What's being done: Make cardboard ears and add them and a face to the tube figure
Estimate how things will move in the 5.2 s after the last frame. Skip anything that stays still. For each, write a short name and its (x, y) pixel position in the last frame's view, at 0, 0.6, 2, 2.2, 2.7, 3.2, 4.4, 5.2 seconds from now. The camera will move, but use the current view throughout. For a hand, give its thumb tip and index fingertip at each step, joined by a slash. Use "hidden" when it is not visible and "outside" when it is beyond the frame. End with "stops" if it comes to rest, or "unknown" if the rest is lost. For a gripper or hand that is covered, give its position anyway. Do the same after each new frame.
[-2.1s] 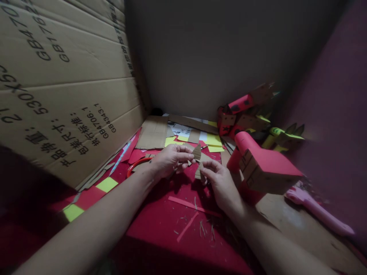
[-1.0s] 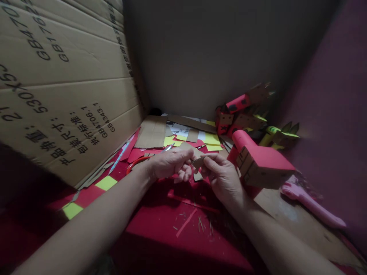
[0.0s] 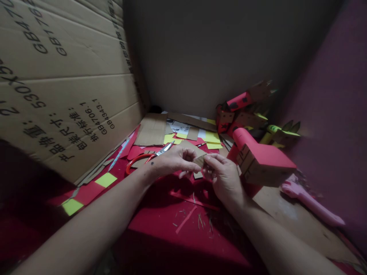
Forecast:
pointed cardboard ear: (200, 161) (198, 161) (195, 165) (195, 166) (195, 167) (190, 162) (192, 163) (193, 168)
red and yellow scissors: (147, 159) (147, 159) (156, 159) (154, 158) (186, 160) (178, 158) (176, 159) (180, 161)
left hand: (201, 171)/(197, 170) (200, 170)/(198, 172) (156, 163)/(154, 159) (153, 163)/(149, 153) (199, 176)/(192, 155) (193, 167)/(185, 155) (192, 168)/(183, 154) (194, 173)/(186, 154)
right hand: (203, 157)/(204, 160) (202, 157)/(203, 158) (201, 154)/(197, 156) (199, 158)/(201, 162) (199, 163)/(201, 164) (202, 160)/(197, 162) (192, 167)/(195, 169) (196, 162)/(197, 165)

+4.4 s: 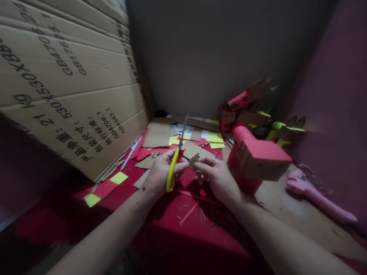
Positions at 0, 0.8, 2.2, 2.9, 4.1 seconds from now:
red and yellow scissors: (177, 156) (181, 158) (172, 181) (170, 182) (171, 164)
left hand: (193, 165)/(185, 153) (195, 169)/(188, 153) (172, 186)/(175, 182) (171, 185)/(178, 181) (183, 171)/(180, 163)
right hand: (194, 164)/(196, 166) (197, 159)/(198, 163) (199, 157)/(202, 160) stops

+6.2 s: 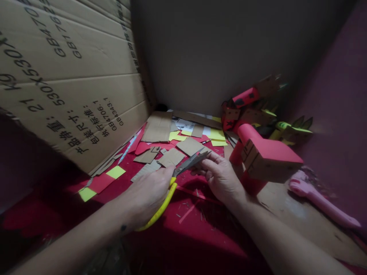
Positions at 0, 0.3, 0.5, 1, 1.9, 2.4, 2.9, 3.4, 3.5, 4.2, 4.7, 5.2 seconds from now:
pointed cardboard ear: (199, 163) (199, 163) (198, 163) (198, 164) (197, 162) (199, 159) (196, 148) (193, 141) (193, 140) (200, 153) (201, 155) (201, 156)
pointed cardboard ear: hidden hidden hidden hidden hidden hidden (200, 169) (199, 166) (200, 164) (200, 152) (201, 154) (201, 155)
red and yellow scissors: (173, 180) (173, 180) (172, 180) (172, 180) (172, 174) (166, 153) (153, 149) stops
left hand: (170, 183)/(173, 182) (170, 184)/(172, 185) (172, 185)/(175, 187) (171, 182)/(175, 186) (173, 176)/(177, 172) (168, 155)/(164, 153) (203, 150)/(200, 158) (196, 136)/(196, 136) (194, 137)/(195, 139) (200, 158)/(205, 161) (206, 155)/(204, 165) (206, 159)/(205, 167)
right hand: (197, 159)/(195, 156) (197, 159)/(196, 156) (197, 160)/(196, 157) (198, 160)/(197, 158) (197, 159)/(199, 160) (200, 159)/(199, 155) (203, 153)/(205, 150) (202, 167)/(199, 162) (203, 164)/(201, 161) (203, 156)/(207, 154) (205, 151)/(204, 152) (203, 152)/(199, 151)

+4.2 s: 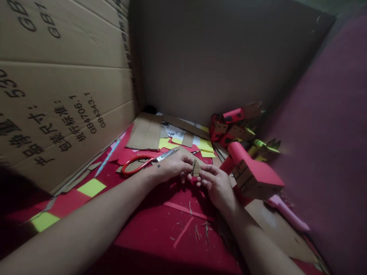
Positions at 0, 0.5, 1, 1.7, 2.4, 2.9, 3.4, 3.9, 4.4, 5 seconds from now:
pointed cardboard ear: (196, 168) (197, 170) (198, 172) (197, 168) (197, 169) (197, 169) (198, 167) (191, 156) (191, 160) (190, 160)
pointed cardboard ear: (197, 168) (198, 170) (199, 172) (198, 167) (197, 168) (198, 169) (198, 166) (192, 157) (192, 160) (191, 160)
red tube figure with cardboard box head: (251, 173) (251, 173) (251, 173) (251, 173) (251, 173) (251, 173) (251, 173) (251, 173) (248, 175) (237, 159)
left hand: (196, 174)/(201, 177) (203, 172)/(201, 181) (203, 175)/(201, 184) (204, 176)/(199, 183) (205, 174)/(201, 187) (197, 183)/(202, 180) (200, 179)/(199, 180) (195, 162)/(191, 164) (195, 165)/(192, 168) (194, 166)/(191, 168)
right hand: (199, 172)/(201, 168) (200, 165)/(199, 166) (200, 169)/(195, 165) (198, 171)/(196, 170) (197, 171)/(196, 172) (199, 171)/(200, 167) (199, 172)/(200, 169) (209, 204)/(208, 205) (234, 200)/(246, 200) (227, 180)/(235, 180)

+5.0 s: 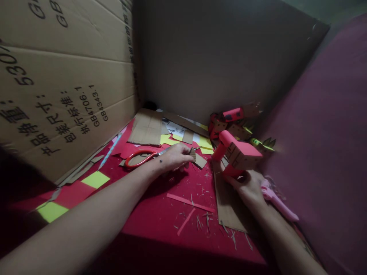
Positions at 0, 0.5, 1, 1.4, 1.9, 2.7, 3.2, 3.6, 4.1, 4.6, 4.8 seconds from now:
pointed cardboard ear: (192, 155) (193, 162) (199, 179) (190, 181) (190, 181) (190, 181) (190, 180) stops
pointed cardboard ear: (193, 155) (194, 161) (199, 178) (198, 180) (198, 180) (195, 180) (197, 186) (200, 190) stops
long red paper strip: (190, 202) (190, 202) (190, 202) (177, 201) hidden hidden hidden hidden hidden hidden hidden
short red paper strip: (186, 222) (186, 222) (186, 222) (178, 234) hidden hidden hidden hidden hidden hidden hidden
left hand: (196, 160)/(192, 162) (196, 168)/(191, 170) (201, 184)/(189, 187) (196, 160)/(186, 167) (191, 150)/(190, 157) (192, 181)/(191, 179) (187, 177)/(178, 187) (192, 163)/(178, 168) (193, 152)/(187, 162) unknown
right hand: (226, 174)/(233, 175) (224, 172)/(232, 171) (245, 184)/(244, 186) outside/(175, 214) (210, 264)/(201, 235) (199, 185)/(195, 181) (203, 201)/(195, 193) (221, 194)/(219, 200) (273, 149)/(265, 153) (255, 154)/(255, 153) (251, 158)/(251, 155)

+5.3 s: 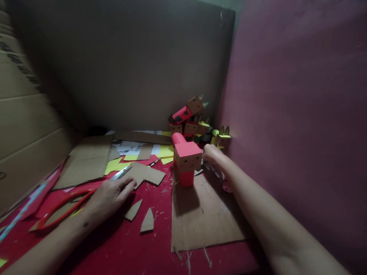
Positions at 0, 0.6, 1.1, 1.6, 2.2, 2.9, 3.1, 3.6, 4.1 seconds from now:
white marker pen: hidden (214, 145) (238, 166) (233, 152) (237, 150) (209, 179) (185, 193) (175, 210) (185, 211)
right hand: (200, 156)/(202, 152) (209, 146)/(211, 145) (233, 169)/(235, 172) (226, 150)/(226, 153) (227, 151)/(233, 155) (196, 180)/(202, 184) (171, 197)/(173, 200) (157, 196)/(158, 222) (155, 204)/(157, 220)

